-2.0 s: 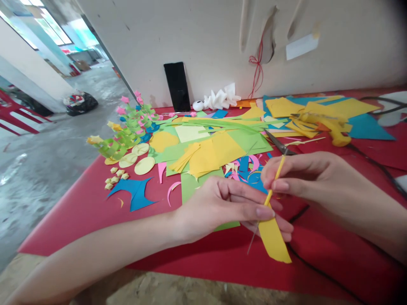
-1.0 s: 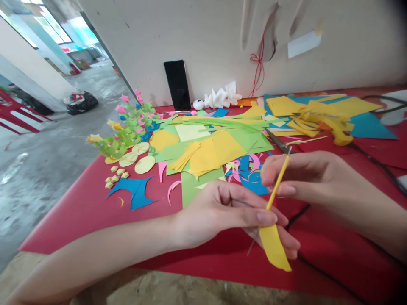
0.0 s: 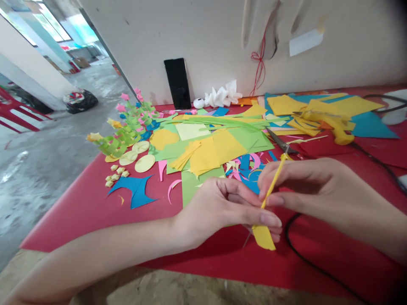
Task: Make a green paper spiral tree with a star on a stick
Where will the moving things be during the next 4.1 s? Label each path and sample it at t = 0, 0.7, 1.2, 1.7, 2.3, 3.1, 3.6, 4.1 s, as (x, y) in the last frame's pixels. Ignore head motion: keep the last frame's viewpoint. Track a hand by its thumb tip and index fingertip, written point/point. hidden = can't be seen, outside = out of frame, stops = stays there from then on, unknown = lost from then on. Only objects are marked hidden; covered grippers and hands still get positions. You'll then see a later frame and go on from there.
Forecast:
stick wrapped in yellow paper: (266, 197) (274, 196) (240, 153) (242, 160) (238, 170) (229, 180) (235, 173) (244, 166)
left hand: (280, 221)/(268, 214) (282, 213)/(313, 235) (251, 171)/(258, 175) (259, 184)/(255, 190) (262, 192)/(263, 192) (267, 197)/(263, 194) (260, 184)/(261, 177) (247, 162)/(248, 167)
right hand: (262, 202)/(267, 205) (272, 189)/(274, 191) (276, 157)/(275, 177) (246, 208)/(253, 225) (253, 203)/(250, 221) (271, 194)/(260, 198) unknown

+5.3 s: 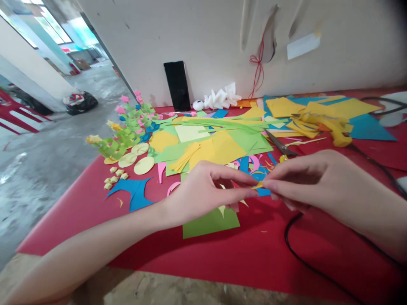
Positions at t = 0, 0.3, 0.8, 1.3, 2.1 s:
left hand: (258, 193)/(261, 188) (249, 187)/(259, 187) (255, 190)/(259, 193) (253, 189)/(258, 193) (252, 187)/(260, 186)
right hand: (263, 186)/(265, 196) (262, 183)/(262, 188) (269, 187)/(266, 188) (265, 194)/(262, 187) (260, 185)/(262, 186)

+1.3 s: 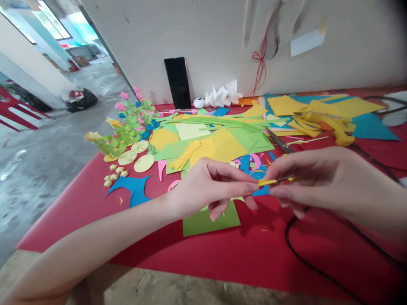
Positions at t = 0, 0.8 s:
right hand: (268, 193)/(264, 185) (263, 183)/(264, 185)

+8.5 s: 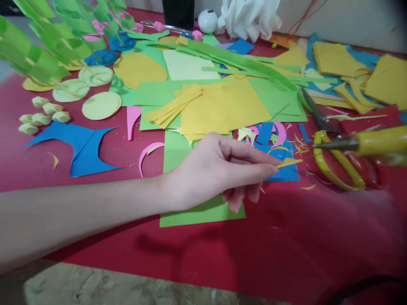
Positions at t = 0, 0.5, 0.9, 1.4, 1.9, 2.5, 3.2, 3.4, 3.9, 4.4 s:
stick wrapped in yellow paper: (279, 166) (274, 170) (269, 172) (271, 171) hidden hidden hidden hidden hidden hidden
left hand: (275, 170)/(288, 178) (275, 176)/(283, 178) (276, 177)/(276, 181) (276, 175)/(275, 184) unknown

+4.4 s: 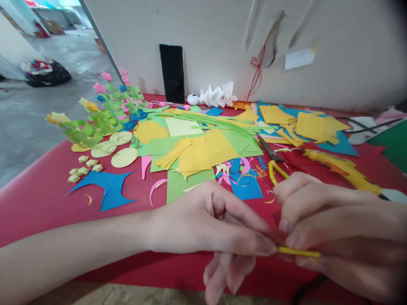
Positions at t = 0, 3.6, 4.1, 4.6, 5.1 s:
stick wrapped in yellow paper: (281, 250) (264, 208) (247, 196) (241, 197) (250, 199)
left hand: (267, 249)/(317, 274) (250, 208)/(261, 203) (240, 197)/(252, 200) (235, 197)/(245, 201) (247, 198)/(256, 198)
right hand: (295, 261)/(291, 255) (282, 218)/(287, 185) (259, 200)/(262, 180) (264, 195)/(260, 167) (278, 171)/(278, 172)

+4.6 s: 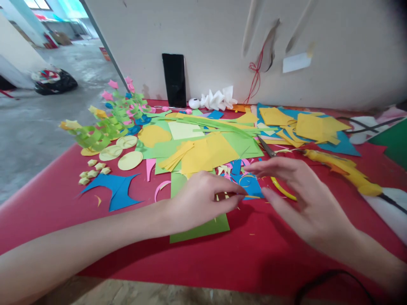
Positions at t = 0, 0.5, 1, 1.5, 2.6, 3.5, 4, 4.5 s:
stick wrapped in yellow paper: (242, 197) (249, 197) (253, 207) (252, 203) (254, 190) (247, 194) (232, 197) (236, 217)
left hand: (236, 196)/(246, 201) (246, 196)/(255, 197) (255, 208)/(262, 214) (252, 205)/(259, 211) (249, 181)/(260, 193) (249, 198)/(247, 206) (239, 181)/(241, 195) (254, 205)/(251, 219)
right hand: (263, 193)/(259, 167) (276, 170)/(276, 172) (285, 167)/(276, 167) (270, 180)/(271, 175) (288, 186)/(280, 190) unknown

